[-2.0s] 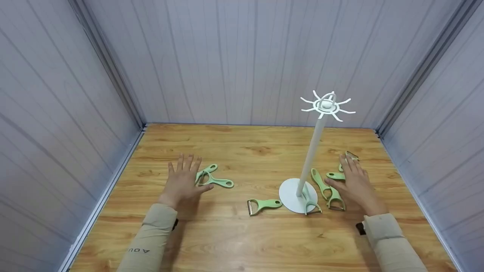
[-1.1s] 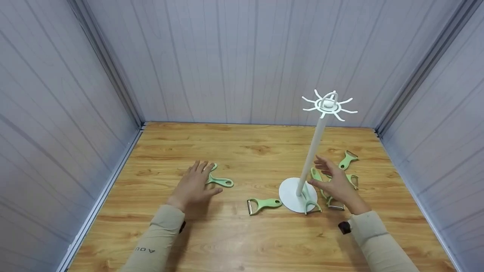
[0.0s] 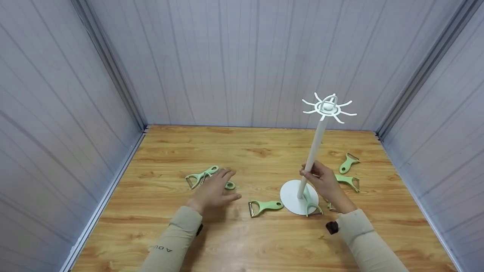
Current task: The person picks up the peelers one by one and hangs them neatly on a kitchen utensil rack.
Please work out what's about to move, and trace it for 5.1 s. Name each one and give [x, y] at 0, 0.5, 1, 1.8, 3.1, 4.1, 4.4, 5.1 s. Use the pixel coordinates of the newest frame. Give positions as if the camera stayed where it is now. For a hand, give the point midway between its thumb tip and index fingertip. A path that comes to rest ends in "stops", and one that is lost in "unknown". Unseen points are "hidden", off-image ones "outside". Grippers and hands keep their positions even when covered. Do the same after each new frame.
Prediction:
light green vegetable peeler: [265, 206] [265, 206] [265, 206] [265, 206] [270, 200] [270, 172] [271, 163] [277, 141]
left hand: [236, 181] [249, 182] [261, 191] [266, 202] [266, 201] [266, 173] [268, 166] [274, 143]

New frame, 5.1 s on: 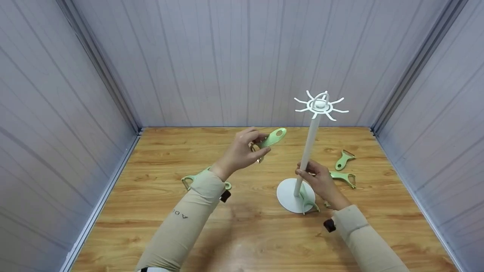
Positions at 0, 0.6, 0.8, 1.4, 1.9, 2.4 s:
light green vegetable peeler: [270, 141] [272, 130] [272, 126] [277, 118] [286, 119] [291, 121]
left hand: [268, 143] [270, 131] [270, 127] [276, 119] [284, 120] [290, 123]

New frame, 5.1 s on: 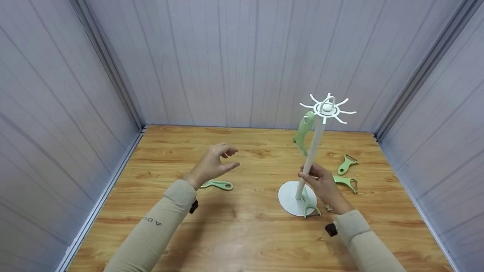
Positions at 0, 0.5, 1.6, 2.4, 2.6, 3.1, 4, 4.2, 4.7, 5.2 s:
light green vegetable peeler: [217, 184] [217, 184] [217, 184] [220, 183] [220, 184] [218, 186] [223, 167] [224, 163] [229, 162] [235, 156]
left hand: [237, 157] [228, 165] [217, 179] [214, 186] [213, 185] [214, 185] [219, 169] [220, 165] [228, 166] [235, 158]

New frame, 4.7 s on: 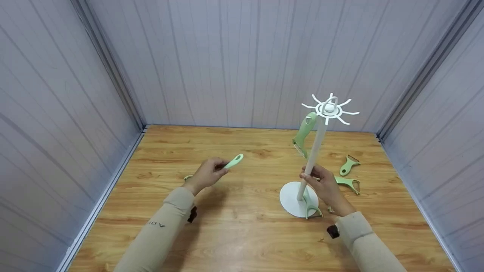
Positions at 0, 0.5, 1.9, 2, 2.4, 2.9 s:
light green vegetable peeler: [230, 164] [236, 157] [260, 135] [263, 133] [271, 127] [282, 121]
left hand: [228, 166] [236, 159] [261, 137] [264, 135] [271, 127] [280, 121]

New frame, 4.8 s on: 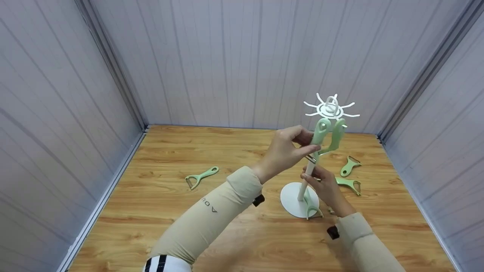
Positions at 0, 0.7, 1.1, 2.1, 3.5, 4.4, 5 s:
left hand: [315, 143] [302, 143] [276, 147] [231, 151] [212, 162] [210, 164] [206, 167]

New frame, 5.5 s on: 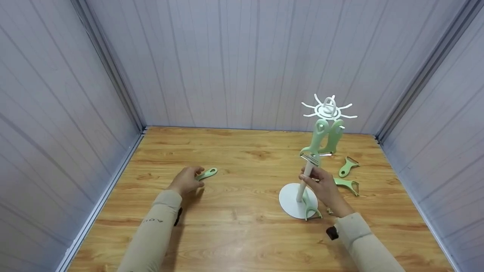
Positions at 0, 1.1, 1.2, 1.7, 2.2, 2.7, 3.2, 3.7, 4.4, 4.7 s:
light green vegetable peeler: [203, 175] [203, 180] [204, 179] [210, 173] [225, 167] [234, 158] [245, 151] [254, 144] [270, 132] [276, 131]
left hand: [202, 175] [199, 184] [199, 183] [210, 174] [223, 167] [233, 159] [244, 151] [255, 143] [269, 132] [276, 131]

